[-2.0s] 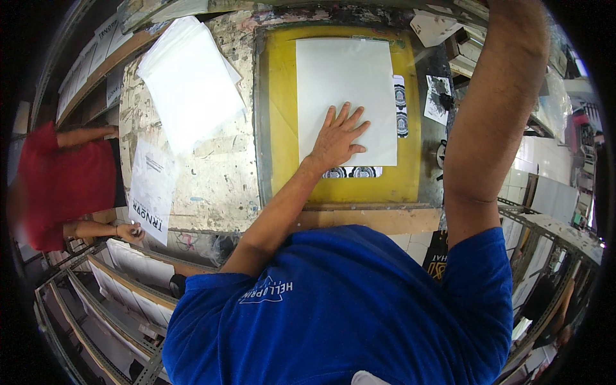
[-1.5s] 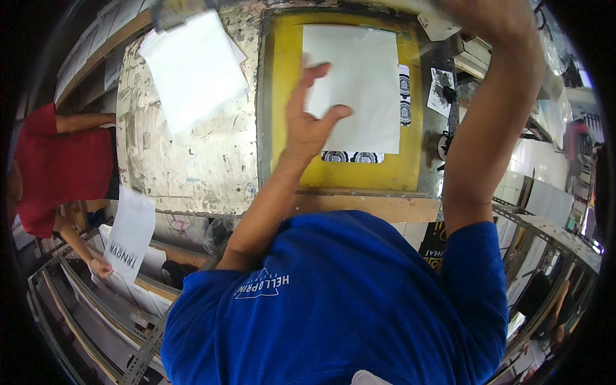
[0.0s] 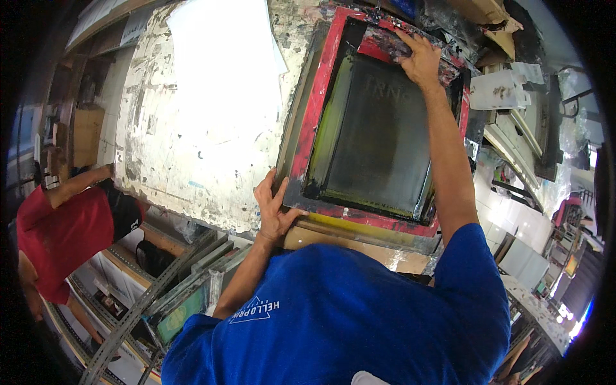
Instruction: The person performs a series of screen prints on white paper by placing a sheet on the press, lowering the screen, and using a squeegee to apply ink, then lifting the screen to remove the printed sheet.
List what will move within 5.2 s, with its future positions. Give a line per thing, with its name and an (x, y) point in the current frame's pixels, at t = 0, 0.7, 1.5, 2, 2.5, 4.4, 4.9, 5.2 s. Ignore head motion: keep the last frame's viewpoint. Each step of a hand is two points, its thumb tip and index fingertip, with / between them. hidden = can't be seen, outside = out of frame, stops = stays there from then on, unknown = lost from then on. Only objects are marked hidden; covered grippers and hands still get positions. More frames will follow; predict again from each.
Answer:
red screen printing frame: (379, 125) (382, 125) (480, 101) (526, 90) hidden hidden hidden hidden
red ink-stained squeegee: (404, 50) (433, 74) hidden hidden hidden hidden hidden hidden
white paper sheet: (399, 155) (399, 155) (399, 155) (382, 135) (310, 112) (121, 298) (121, 298) hidden
white paper sheet: hidden hidden hidden hidden hidden (379, 123) (382, 134) (385, 138)
left hand: (306, 211)/(288, 178) (307, 212)/(283, 177) (325, 57)/(294, 28) (356, 60)/(351, 55) (220, 84)/(220, 84) (376, 166)/(388, 140) (378, 181)/(392, 156) (383, 183)/(397, 153)
right hand: (402, 58)/(397, 29) (438, 75)/(447, 48) (559, 129)/(551, 45) unknown

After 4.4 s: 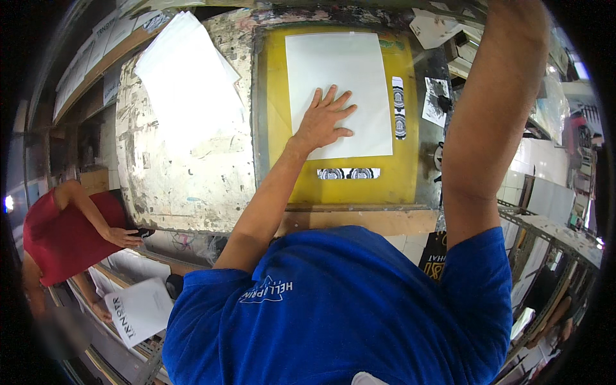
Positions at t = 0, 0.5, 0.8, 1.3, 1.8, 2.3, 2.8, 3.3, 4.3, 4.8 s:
red ink-stained squeegee: hidden hidden hidden (337, 133) (353, 144) (347, 53) (341, 18) (360, 54) hidden hidden
white paper sheet: (339, 94) (345, 104) (345, 105) hidden hidden hidden hidden hidden (346, 100) (340, 90)
left hand: (351, 135)/(354, 108) (357, 149)/(363, 120) (360, 147)/(362, 114) (282, 180)/(238, 145) (292, 191)/(270, 165) (293, 194)/(270, 170) (296, 195)/(269, 169) (293, 195)/(260, 169) (298, 53)/(288, 41) (284, 45)/(281, 46)

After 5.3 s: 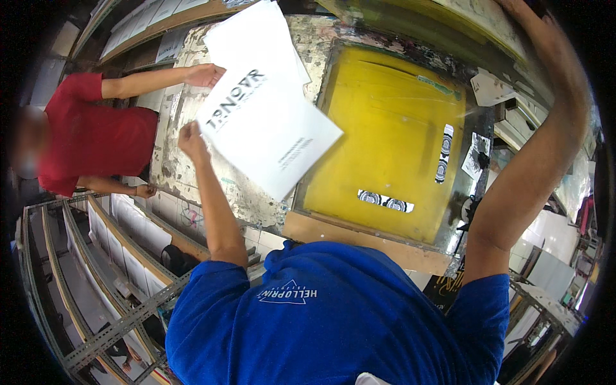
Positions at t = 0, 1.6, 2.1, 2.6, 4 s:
red screen printing frame: (443, 27) hidden hidden (288, 46) (391, 129)
white paper sheet: (268, 129) (131, 237) (131, 237) hidden hidden
left hand: (194, 124)/(194, 123) (399, 177)/(407, 153) (401, 182)/(409, 157) (379, 147)/(338, 92) (328, 207)/(312, 176)

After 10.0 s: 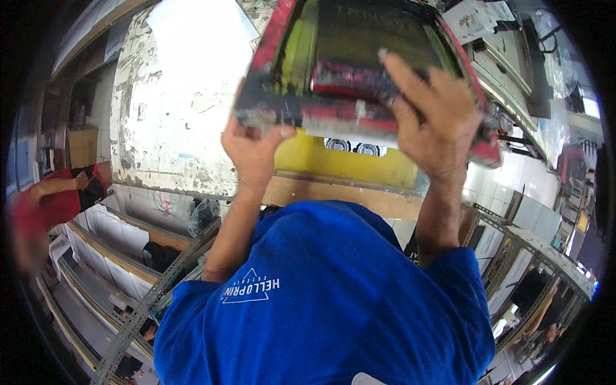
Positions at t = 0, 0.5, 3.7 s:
red screen printing frame: (366, 58) (356, 74) hidden
red ink-stained squeegee: (375, 87) (364, 118) hidden
left hand: (295, 125)/(247, 87) (294, 159)/(272, 129) (162, 81)/(161, 80)
right hand: (398, 97)/(381, 55) (357, 126)/(346, 94) unknown

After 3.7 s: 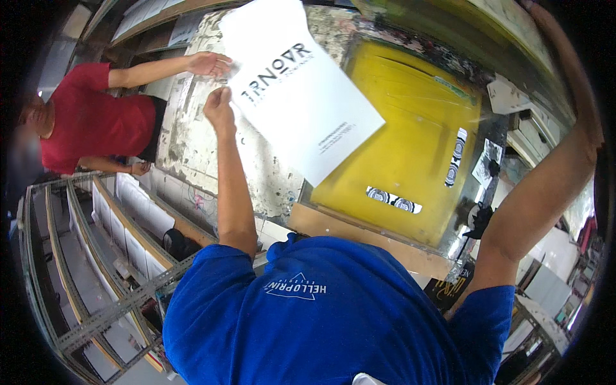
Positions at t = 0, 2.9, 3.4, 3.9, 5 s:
red ink-stained squeegee: hidden hidden hidden (409, 189) (427, 54)
white paper sheet: hidden (337, 85) (310, 70) stops
left hand: (227, 90)/(226, 88) (410, 174)/(417, 150) (312, 114)/(287, 88) (339, 197)/(320, 159) (339, 204)/(322, 168)

